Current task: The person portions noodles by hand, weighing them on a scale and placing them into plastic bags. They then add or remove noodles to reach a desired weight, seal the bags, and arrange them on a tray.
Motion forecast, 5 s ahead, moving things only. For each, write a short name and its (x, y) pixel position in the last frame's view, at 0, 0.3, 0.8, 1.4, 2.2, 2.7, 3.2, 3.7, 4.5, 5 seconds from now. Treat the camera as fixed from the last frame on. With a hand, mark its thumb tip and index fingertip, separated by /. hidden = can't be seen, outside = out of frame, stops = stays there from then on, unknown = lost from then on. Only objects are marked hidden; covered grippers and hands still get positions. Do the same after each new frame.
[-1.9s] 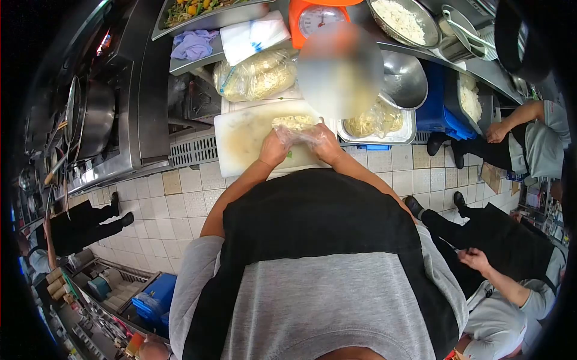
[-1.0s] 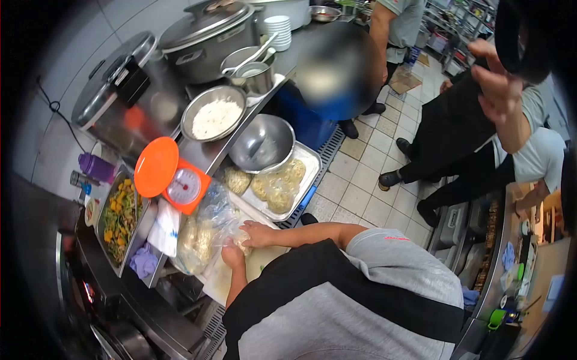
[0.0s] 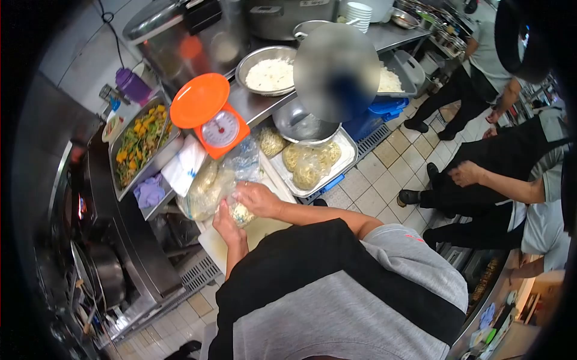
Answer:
small clear bag of noodles: (240, 211) (238, 212) (257, 203) (308, 121) (308, 126) stops
small clear bag of noodles: (307, 174) (307, 174) (307, 174) (307, 174) (310, 170) (272, 188) (248, 211) (251, 213) (256, 212) (255, 208)
left hand: (222, 202)/(226, 197) (215, 204)/(214, 199) (249, 189)/(238, 178) (278, 187)/(270, 182) (310, 178)/(311, 170) (265, 204)/(261, 196) (225, 220)/(223, 218) (243, 230)/(224, 209) (259, 227)/(260, 221) (242, 206)/(240, 199)
right hand: (237, 197)/(237, 195) (247, 183)/(244, 176) (267, 213)/(251, 190) (305, 121)/(308, 111) (320, 152)/(309, 152) (292, 170)/(285, 172) (262, 199)/(261, 199) (268, 195)/(266, 196) (268, 218)/(263, 218) (254, 202)/(250, 199)

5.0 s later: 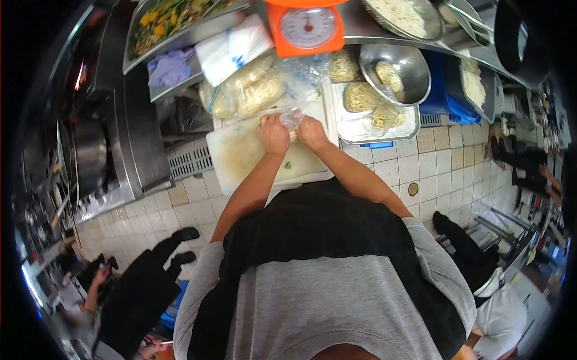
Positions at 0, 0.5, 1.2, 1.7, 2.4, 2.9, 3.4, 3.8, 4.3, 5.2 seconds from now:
small clear bag of noodles: (292, 130) (307, 134) (319, 138) (374, 103) (396, 66) stops
small clear bag of noodles: (361, 97) (361, 97) (361, 97) (361, 97) (361, 97) (361, 97) (372, 117) (368, 114) (360, 170) (303, 144)
left hand: (281, 124)/(282, 115) (297, 120)/(297, 115) (301, 102)/(305, 106) (355, 102)/(340, 85) (344, 136)/(342, 134) (342, 149)/(340, 140) (317, 169)/(317, 159) (317, 165)/(317, 153) (380, 182)/(411, 149) (295, 176)/(294, 174)
right hand: (296, 124)/(293, 118) (316, 114)/(312, 117) (339, 144)/(347, 129) (377, 118)/(381, 90) (395, 64)/(403, 59) (398, 103)/(397, 107) (396, 112)/(409, 111) (389, 126)/(395, 122) (381, 175)/(379, 168) (345, 166)/(349, 164)

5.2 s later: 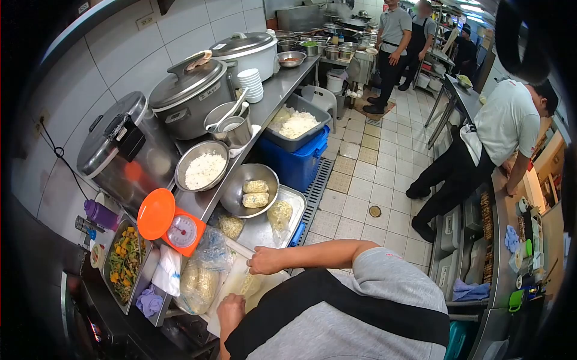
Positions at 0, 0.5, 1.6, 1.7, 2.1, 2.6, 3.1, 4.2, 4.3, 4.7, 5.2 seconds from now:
small clear bag of noodles: (247, 284) (244, 282) (255, 290) (255, 293) (256, 287) (244, 288) (240, 280) (231, 273) (235, 270) (255, 245) (245, 208)
left hand: (244, 301)/(243, 301) (247, 290)/(229, 276) (251, 289)/(246, 285) (254, 293)/(249, 288) (244, 285)/(241, 281) (245, 293)/(246, 291) (231, 281)/(228, 277) (212, 269)/(213, 268) (217, 264)/(216, 263) (237, 238)/(236, 236) (248, 259)/(245, 257)
right hand: (260, 272)/(261, 269) (247, 275)/(247, 273) (252, 283)/(250, 279) (254, 287)/(252, 284) (250, 283)/(248, 277) (251, 291)/(247, 286) (235, 277)/(235, 271) (231, 262)/(223, 253) (240, 270)/(227, 263) (262, 242)/(244, 238) (247, 211)/(244, 200)

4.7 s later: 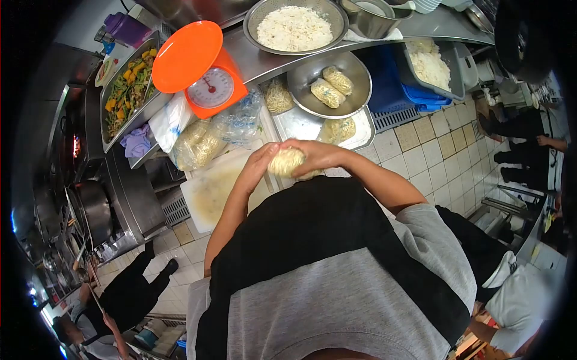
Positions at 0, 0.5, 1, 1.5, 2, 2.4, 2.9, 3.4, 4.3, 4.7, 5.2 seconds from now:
small clear bag of noodles: (286, 162) (310, 95) (314, 98) (318, 102) stops
small clear bag of noodles: (278, 96) (278, 96) (278, 96) (278, 123) (236, 179) (222, 197) (234, 185) (234, 184) (238, 172) (242, 172) (263, 166)
left hand: (272, 145)/(273, 136) (267, 171)/(266, 161) (253, 194)/(249, 187) (255, 173)/(251, 156) (211, 198)/(211, 192) (206, 217)/(205, 214) (229, 197)/(228, 185) (230, 197)/(230, 191) (226, 160)/(227, 160) (225, 154)/(236, 154) (243, 142)/(242, 136)
right hand: (296, 175)/(281, 150) (310, 102)/(316, 86) (256, 81)/(258, 77) (278, 115)/(278, 115) (255, 184)/(260, 179) (236, 198)/(238, 196) (229, 195)/(223, 178) (240, 197)/(234, 191) (233, 159)/(239, 157) (234, 163)/(241, 162) (267, 178)/(256, 158)

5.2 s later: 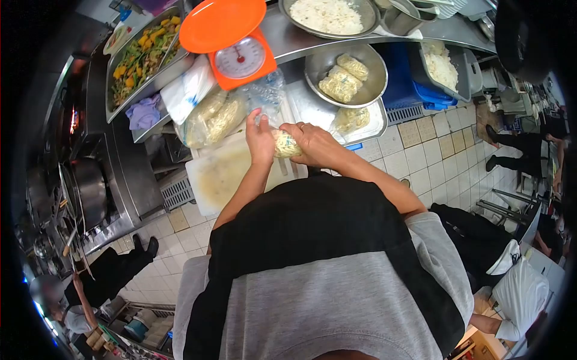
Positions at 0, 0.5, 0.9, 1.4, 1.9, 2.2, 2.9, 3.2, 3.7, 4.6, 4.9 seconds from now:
small clear bag of noodles: (286, 143) (320, 106) (323, 68) stops
small clear bag of noodles: (352, 119) (352, 119) (352, 119) (352, 119) (336, 132) (303, 152) (241, 164) (247, 164) (260, 158) (248, 156) (247, 151)
left hand: (267, 117)/(265, 112) (308, 114)/(301, 107) (285, 139)/(285, 137) (295, 145)/(294, 140) (325, 156)/(334, 144) (287, 158)/(296, 144) (210, 178)/(218, 162) (216, 176)/(220, 158) (254, 162)/(254, 147) (238, 153)/(236, 147) (237, 144)/(237, 141)
right hand: (293, 154)/(285, 132) (330, 97)/(322, 89) (326, 57)/(328, 52) (348, 129)/(347, 116) (353, 121)/(349, 117) (318, 141)/(313, 136) (256, 165)/(257, 162) (259, 162)/(260, 159) (260, 152)/(264, 137) (249, 156)/(252, 156) (245, 145)/(251, 143)

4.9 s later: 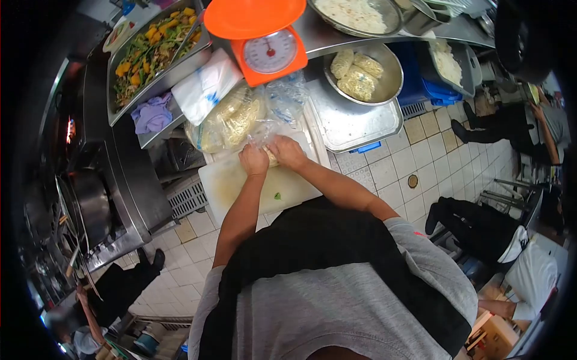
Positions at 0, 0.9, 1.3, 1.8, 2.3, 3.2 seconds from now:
small clear bag of noodles: (270, 153) (292, 137) (333, 141) (375, 83) (377, 56) (381, 60)
empty plastic bag with blue print: (285, 99) (285, 99) (285, 99) (285, 99) (285, 99) (310, 106)
crumpled clear plastic bag: hidden hidden (288, 93) (288, 93) (288, 93) (309, 126)
left hand: (258, 147)/(257, 143) (259, 116)/(267, 118) (302, 115)/(304, 115) (326, 129)/(321, 122) (290, 121)/(288, 114) (308, 120)/(304, 111)
right hand: (269, 147)/(274, 144) (324, 136)/(323, 126) (329, 160)/(321, 132) (366, 89)/(366, 72) (367, 75)/(368, 64) (374, 108)/(374, 92)

